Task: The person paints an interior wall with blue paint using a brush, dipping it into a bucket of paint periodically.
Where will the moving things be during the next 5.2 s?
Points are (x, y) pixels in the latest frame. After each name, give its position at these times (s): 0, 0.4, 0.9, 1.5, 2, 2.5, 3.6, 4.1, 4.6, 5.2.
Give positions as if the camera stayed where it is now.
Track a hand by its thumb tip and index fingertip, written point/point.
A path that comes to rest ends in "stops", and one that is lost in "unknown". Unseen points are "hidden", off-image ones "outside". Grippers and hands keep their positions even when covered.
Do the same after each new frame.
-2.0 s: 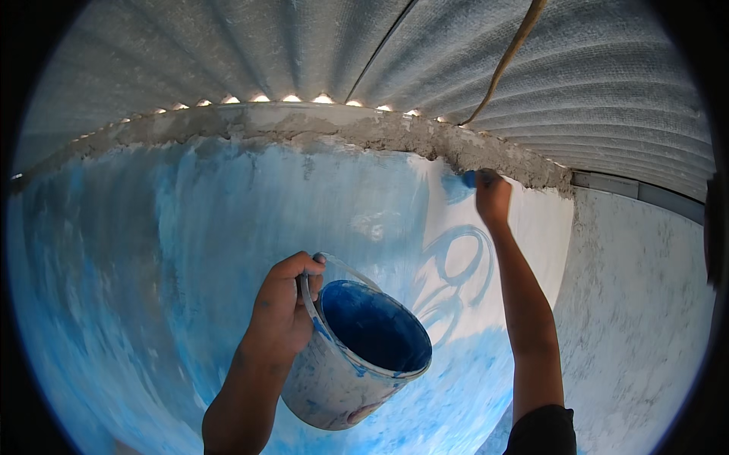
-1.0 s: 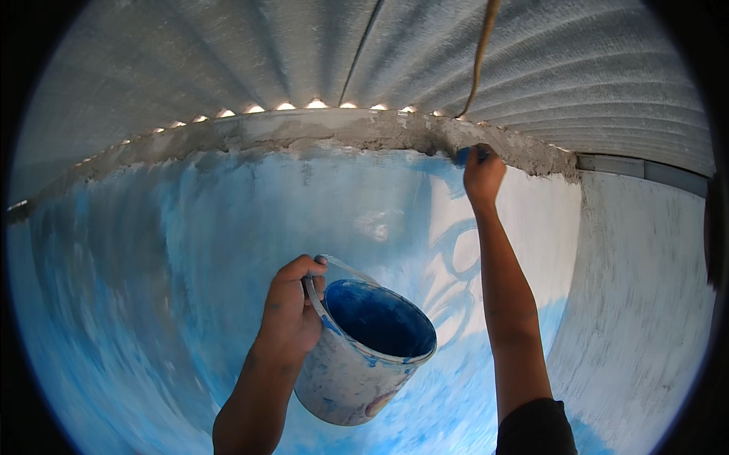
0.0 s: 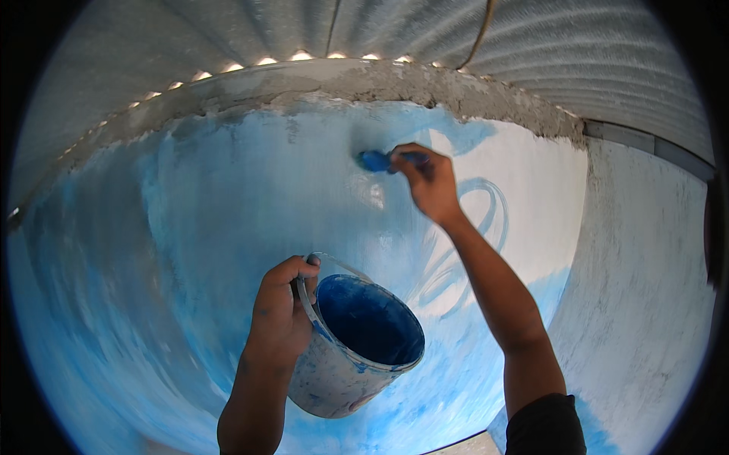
white bucket of blue paint: (355, 345) (364, 344) (364, 349) (342, 335) (350, 345) (384, 336) (354, 346) (370, 347) (367, 345) (356, 340)
blue paintbrush: (391, 162) (434, 159) (439, 155) (416, 161) (455, 148) (479, 131) (456, 216) (472, 167) (453, 204) (454, 219)
left hand: (309, 262)/(312, 264) (306, 262)/(312, 264) (297, 269)/(298, 270) (278, 279)/(275, 274) (292, 300)/(301, 306) (309, 273)/(315, 273) (308, 275)/(319, 281) (312, 265)/(321, 262) (308, 265)/(315, 260) (315, 279)/(322, 282)
right hand: (397, 162)/(394, 156) (435, 167)/(433, 160) (438, 163)/(438, 156) (421, 165)/(417, 158) (465, 168)/(459, 157) (484, 139)/(482, 131) (464, 216)/(460, 211) (479, 173)/(472, 165) (458, 213)/(455, 206) (463, 235)/(459, 225)

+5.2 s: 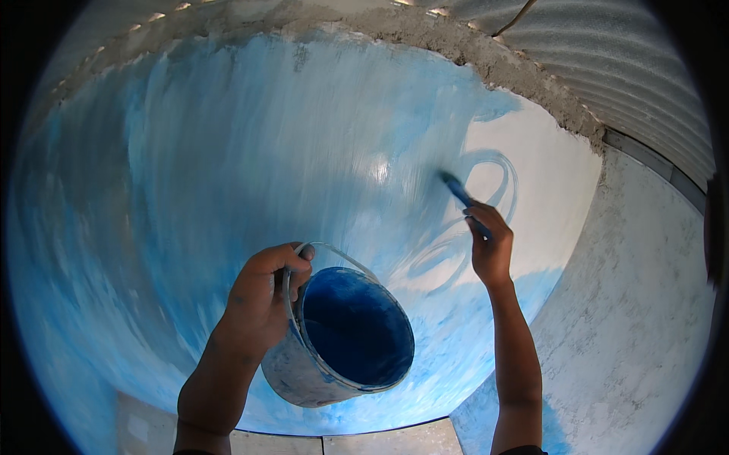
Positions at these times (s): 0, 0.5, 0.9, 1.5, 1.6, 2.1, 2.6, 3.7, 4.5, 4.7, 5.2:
white bucket of blue paint: (339, 336) (347, 334) (345, 336) (348, 338) (345, 339) (348, 340) (338, 339) (355, 343) (355, 339) (363, 353) (369, 366)
blue paintbrush: (466, 201) (454, 248) (425, 314) (429, 214) (407, 259) (498, 120) (396, 203) (492, 209) (460, 320) (416, 363) (379, 376)
left hand: (298, 259)/(307, 263) (294, 263)/(301, 270) (294, 263)/(296, 269) (296, 280)/(302, 288) (295, 276)/(302, 282) (289, 271)/(297, 272) (292, 273)/(303, 274) (305, 273)/(309, 275) (311, 299)/(314, 297) (326, 325)/(330, 324) (336, 342)/(340, 341)
right hand: (472, 221)/(471, 209) (465, 259)/(460, 248) (428, 321)/(419, 313) (434, 237)/(431, 220) (412, 282)/(410, 268) (503, 125)/(504, 118) (405, 211)/(402, 199) (494, 229)/(494, 217) (493, 320)/(490, 316) (442, 359)/(449, 348) (378, 383)/(380, 376)

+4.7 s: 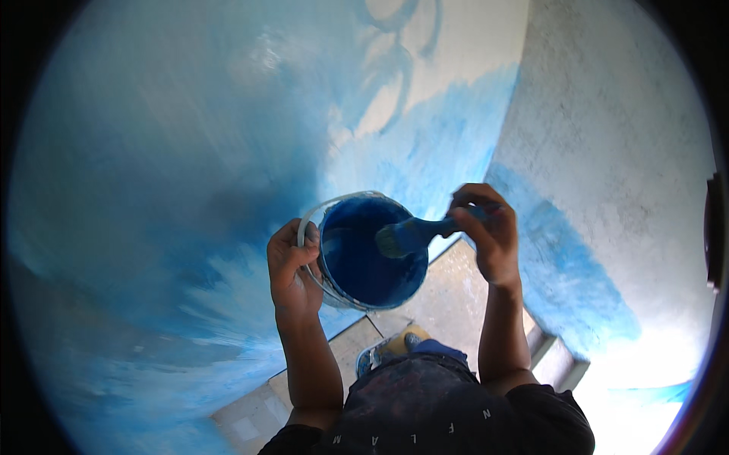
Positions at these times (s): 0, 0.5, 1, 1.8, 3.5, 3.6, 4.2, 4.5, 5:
white bucket of blue paint: (369, 251) (381, 259) (380, 261) (404, 198) (452, 131) (454, 129) (443, 134) (433, 137) (439, 149)
blue paintbrush: (431, 230) (395, 258) (427, 245) (480, 147) (499, 39) (498, 45) (485, 20) (473, 82) (456, 9)
left hand: (310, 247)/(313, 243) (332, 255)/(335, 250) (324, 252)/(327, 250) (330, 128)/(340, 130) (384, 60)/(387, 63) (384, 60)/(388, 63) (375, 69)/(379, 72) (367, 75)/(372, 79) (373, 85)/(378, 88)
right hand: (457, 211)/(457, 195) (398, 267)/(396, 257) (429, 252)/(427, 239) (516, 144)/(510, 135) (506, 43)/(503, 41) (506, 47)/(501, 45) (495, 23)/(490, 23) (484, 79)/(478, 80) (476, 5)/(467, 10)

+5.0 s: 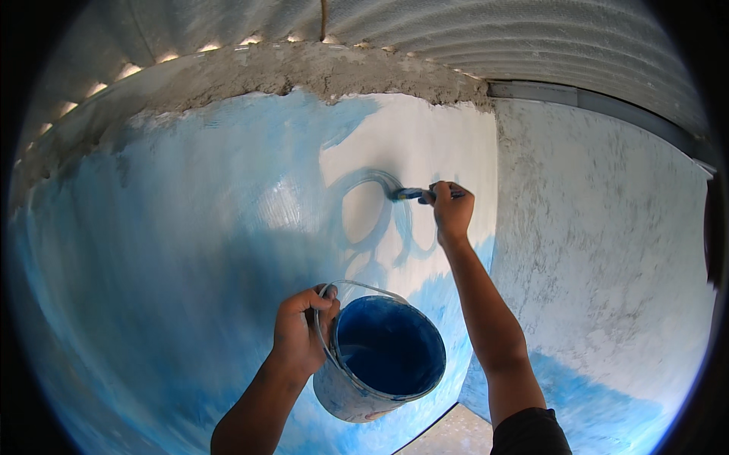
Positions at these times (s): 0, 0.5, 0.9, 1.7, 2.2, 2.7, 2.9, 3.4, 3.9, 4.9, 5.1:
white bucket of blue paint: (382, 357) (407, 341) (410, 340) (386, 358) (377, 365) (388, 387) (392, 395) (400, 400) (401, 396) (394, 375) (394, 363)
blue paintbrush: (421, 195) (484, 184) (488, 184) (397, 220) (454, 292) (431, 388) (416, 390) (424, 397) (448, 390) (440, 342) (447, 257)
left hand: (324, 300)/(329, 302) (359, 292)/(362, 294) (355, 294)/(362, 295) (333, 309)/(336, 308) (320, 344)/(323, 345) (341, 397)/(348, 392) (348, 398)/(357, 394) (366, 400)/(377, 398) (361, 394)/(362, 396) (344, 335)/(347, 338) (345, 311)/(344, 318)
right hand: (439, 186)/(432, 193) (490, 186)/(490, 184) (493, 182)/(493, 181) (406, 234)/(404, 226) (478, 280)/(472, 276) (432, 388)/(430, 379) (418, 393)/(417, 382) (423, 396)/(424, 388) (448, 391)/(450, 382) (442, 334)/(443, 331) (469, 243)/(471, 243)

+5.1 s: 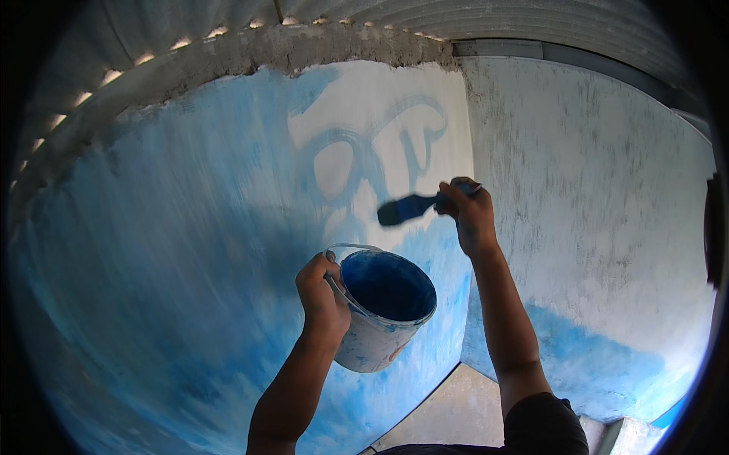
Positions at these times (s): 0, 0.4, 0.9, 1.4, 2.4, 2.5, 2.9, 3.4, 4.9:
white bucket of blue paint: (383, 308) (379, 288) (365, 308) (388, 287) (390, 280) (384, 280) (390, 280) (396, 283) (369, 322)
blue paintbrush: (424, 204) (407, 137) (403, 181) (439, 234) (442, 197) (428, 162) (441, 137) (425, 102) (411, 199)
left hand: (331, 261)/(331, 269) (314, 235)/(310, 244) (309, 250)/(307, 259) (330, 238)/(329, 242) (354, 219)/(353, 223) (353, 218)/(351, 222) (357, 224)/(356, 227) (355, 219)/(351, 224) (316, 275)/(315, 278)
right hand: (443, 188)/(446, 189) (426, 140)/(423, 138) (417, 163)/(419, 170) (441, 217)/(440, 220) (450, 180)/(450, 184) (440, 142)/(442, 149) (457, 136)/(453, 137) (434, 98)/(431, 100) (419, 182)/(415, 187)

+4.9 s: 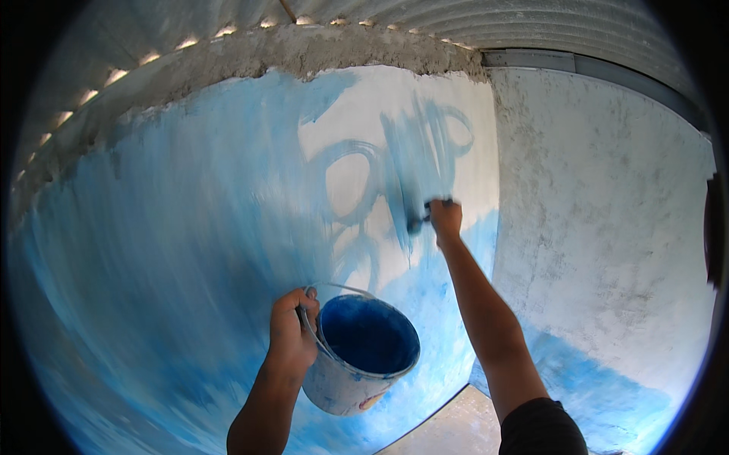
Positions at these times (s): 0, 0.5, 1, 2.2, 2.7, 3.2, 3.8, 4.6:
white bucket of blue paint: (361, 353) (362, 349) (363, 341) (397, 280) (402, 291) (393, 323) (354, 373) (360, 380)
blue paintbrush: (424, 218) (423, 260) (434, 125) (471, 183) (464, 173) (434, 177) (439, 317) (389, 369)
left hand: (310, 297)/(308, 301) (295, 315)/(296, 316) (320, 286)/(318, 292) (358, 204)/(355, 208) (361, 221)/(358, 225) (337, 267)/(336, 271) (306, 356)/(306, 357) (313, 370)/(315, 369)
right hand: (433, 201)/(429, 206) (432, 256)/(423, 259) (449, 129)/(443, 128) (479, 165)/(476, 170) (477, 170)/(470, 170) (451, 183)/(442, 182) (467, 316)/(467, 299) (394, 375)/(388, 365)

